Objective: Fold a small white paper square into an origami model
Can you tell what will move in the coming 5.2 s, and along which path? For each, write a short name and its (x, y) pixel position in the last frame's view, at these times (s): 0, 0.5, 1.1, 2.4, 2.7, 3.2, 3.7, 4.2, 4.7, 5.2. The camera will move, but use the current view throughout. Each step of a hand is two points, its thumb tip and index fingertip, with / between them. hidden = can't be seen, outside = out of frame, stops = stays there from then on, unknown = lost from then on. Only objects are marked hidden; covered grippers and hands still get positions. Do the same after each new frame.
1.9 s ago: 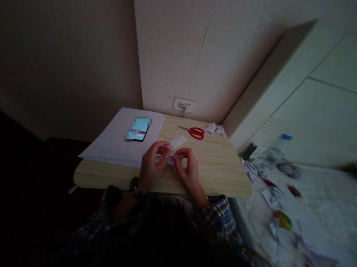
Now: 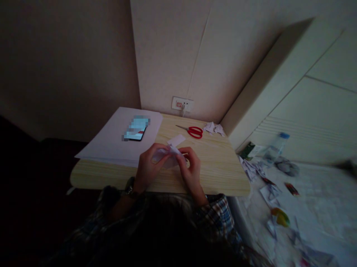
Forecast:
white origami paper being folded: (171, 154) (171, 150) (166, 147) (174, 150) stops
left hand: (170, 154)/(168, 150) (164, 149)/(151, 136) (168, 151)/(163, 141) (172, 155)/(167, 151) (169, 154)/(166, 152) (167, 153)/(166, 151) (165, 151)/(168, 150) (168, 152)/(166, 144) (171, 153)/(168, 144) (170, 154)/(163, 137)
right hand: (178, 155)/(176, 155) (176, 153)/(177, 156) (178, 155)/(172, 151) (185, 150)/(186, 152) (184, 150)/(185, 154) (180, 151)/(183, 157) (178, 152)/(178, 153) (177, 152)/(175, 153) (176, 153)/(171, 152) (179, 150)/(175, 160)

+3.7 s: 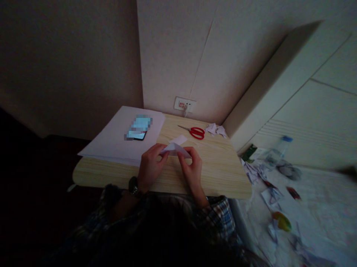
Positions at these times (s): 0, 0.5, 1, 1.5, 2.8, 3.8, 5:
white origami paper being folded: (174, 149) (174, 150) (171, 150) (173, 149) (173, 152) (173, 157) (169, 166)
left hand: (168, 151)/(170, 150) (170, 152)/(169, 144) (173, 153)/(171, 144) (172, 154)/(165, 137) (163, 146)/(164, 145) (174, 152)/(173, 149) (171, 151)/(170, 144)
right hand: (180, 153)/(180, 153) (179, 153)/(177, 153) (178, 153)/(174, 152) (181, 150)/(177, 160) (183, 152)/(182, 155) (179, 153)/(178, 158) (182, 154)/(177, 157)

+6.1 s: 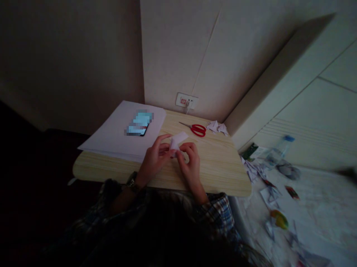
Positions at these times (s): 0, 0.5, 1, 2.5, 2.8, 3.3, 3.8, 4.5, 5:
left hand: (175, 149)/(172, 137) (173, 149)/(171, 145) (171, 147)/(174, 148) (172, 149)/(173, 150) (170, 146)/(172, 146) (172, 148)/(171, 150) (172, 148)/(171, 150) (175, 150)/(171, 153) (176, 150)/(172, 153)

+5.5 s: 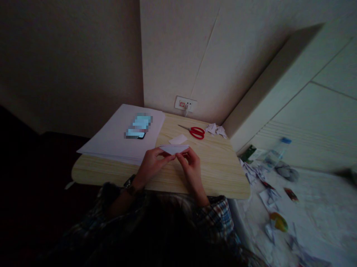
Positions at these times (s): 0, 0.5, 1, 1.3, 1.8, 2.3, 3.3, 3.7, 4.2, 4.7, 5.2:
left hand: (176, 155)/(174, 156) (172, 152)/(168, 152) (165, 147)/(163, 148) (169, 149)/(167, 151) (176, 156)/(174, 159) (176, 154)/(173, 157) (175, 154)/(173, 143) (176, 156)/(177, 145) (174, 150)/(173, 145) (175, 154)/(174, 144) (175, 154)/(174, 145)
right hand: (176, 154)/(178, 156) (177, 154)/(178, 158) (177, 154)/(178, 159) (182, 152)/(183, 154) (180, 152)/(180, 154) (177, 153)/(177, 156) (183, 150)/(181, 153) (180, 152)/(176, 151) (177, 152)/(176, 147) (180, 152)/(177, 148) (183, 150)/(179, 150)

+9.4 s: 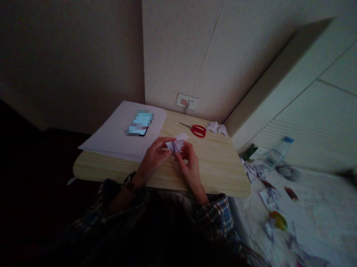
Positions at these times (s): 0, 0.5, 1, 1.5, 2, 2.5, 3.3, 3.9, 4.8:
left hand: (173, 151)/(175, 141) (170, 149)/(171, 139) (174, 154)/(176, 142) (174, 151)/(175, 142) (176, 152)/(175, 142) (177, 152)/(172, 151) (169, 143)/(170, 145) stops
right hand: (175, 153)/(178, 144) (174, 154)/(177, 144) (179, 152)/(180, 144) (178, 153)/(176, 149) (182, 151)/(181, 152) (182, 151)/(181, 152) (172, 157)/(177, 141) (176, 155)/(174, 147) (177, 157)/(176, 147)

